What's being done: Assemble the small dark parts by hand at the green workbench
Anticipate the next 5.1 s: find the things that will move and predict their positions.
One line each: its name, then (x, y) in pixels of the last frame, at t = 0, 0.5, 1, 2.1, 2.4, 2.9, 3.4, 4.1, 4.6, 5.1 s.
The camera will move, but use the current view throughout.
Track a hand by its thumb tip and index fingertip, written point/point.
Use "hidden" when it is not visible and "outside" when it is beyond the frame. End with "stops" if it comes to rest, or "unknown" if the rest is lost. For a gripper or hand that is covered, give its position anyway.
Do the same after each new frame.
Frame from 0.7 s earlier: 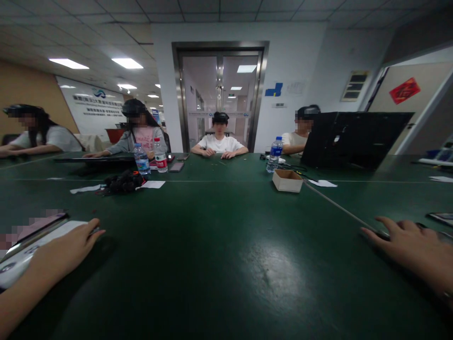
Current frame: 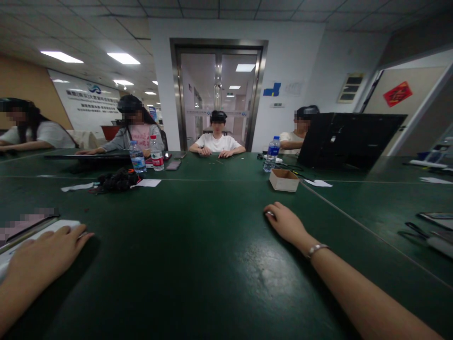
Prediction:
black brush head with silver ferrule: (271, 214) (225, 211) (231, 209) (230, 206) stops
right hand: (268, 213)/(264, 213) (222, 212)/(221, 209) (231, 214)/(228, 207) (229, 212)/(225, 206) stops

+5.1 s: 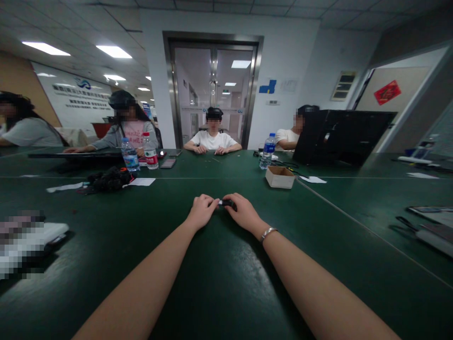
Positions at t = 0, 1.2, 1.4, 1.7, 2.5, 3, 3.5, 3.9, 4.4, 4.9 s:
left hand: (218, 200)/(218, 208) (218, 206)/(220, 202) (220, 207)/(218, 199) (218, 201)/(219, 207) (218, 206)/(220, 202) (218, 207)/(219, 203) (219, 201)/(219, 203) (219, 203)/(218, 199) (220, 204)/(219, 203) (219, 202)/(219, 206)

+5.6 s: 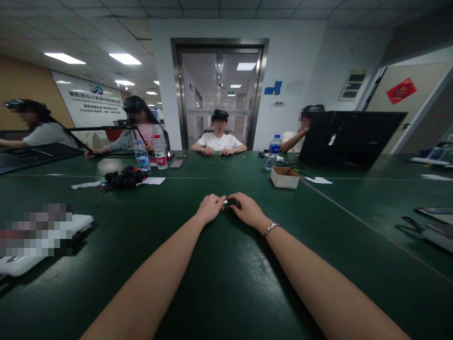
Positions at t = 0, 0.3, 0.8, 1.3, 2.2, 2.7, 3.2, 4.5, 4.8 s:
black brush head with silver ferrule: (233, 202) (233, 200) (233, 201) (232, 200) (232, 201) (231, 202) (229, 207) (364, 220) (366, 219)
left hand: (225, 196)/(223, 210) (228, 202)/(227, 201) (227, 202)/(226, 202) (226, 196)/(223, 207) (224, 194)/(222, 207) (223, 193)/(221, 207) (225, 196)/(223, 208) (98, 227)/(100, 223) (97, 230)/(102, 226)
right hand: (233, 206)/(228, 201) (233, 206)/(228, 200) (233, 206)/(228, 200) (233, 206)/(228, 200) (232, 206)/(227, 200) (232, 207)/(227, 201) (229, 211)/(225, 207) (353, 214)/(357, 222) (354, 214)/(359, 221)

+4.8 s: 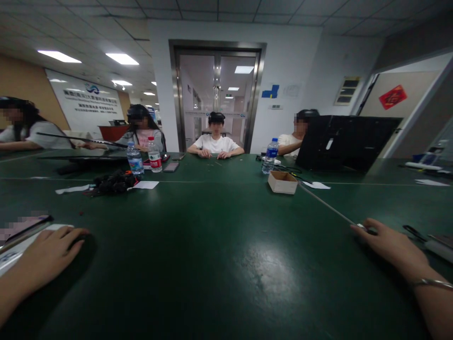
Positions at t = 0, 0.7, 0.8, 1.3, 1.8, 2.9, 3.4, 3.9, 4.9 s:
black brush head with silver ferrule: (368, 230) (359, 226) (360, 227) (362, 231) (364, 237) stops
left hand: (79, 241)/(85, 236) (119, 231)/(124, 230) (139, 227)/(142, 227) (216, 212)/(219, 213) (220, 209)/(221, 211) (215, 202)/(216, 195) (222, 207)/(220, 202) stops
right hand: (354, 223)/(360, 230) (352, 220)/(357, 231) (353, 220)/(356, 232) (352, 221)/(362, 231) (295, 208)/(300, 201) (226, 212)/(226, 209) (227, 211)/(224, 205) stops

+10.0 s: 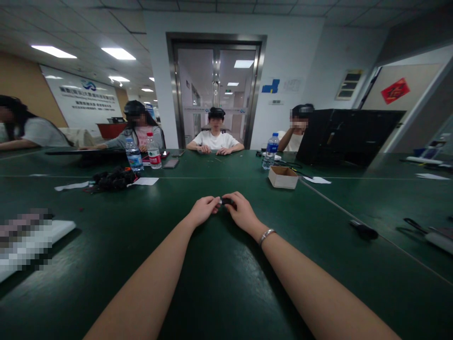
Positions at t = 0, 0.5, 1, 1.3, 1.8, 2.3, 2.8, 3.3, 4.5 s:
left hand: (220, 198)/(219, 205) (222, 200)/(220, 202) (222, 201)/(220, 200) (220, 197)/(219, 205) (221, 200)/(219, 204) (223, 202)/(221, 201) (220, 196)/(219, 207) (221, 198)/(220, 204) (209, 185)/(216, 190)

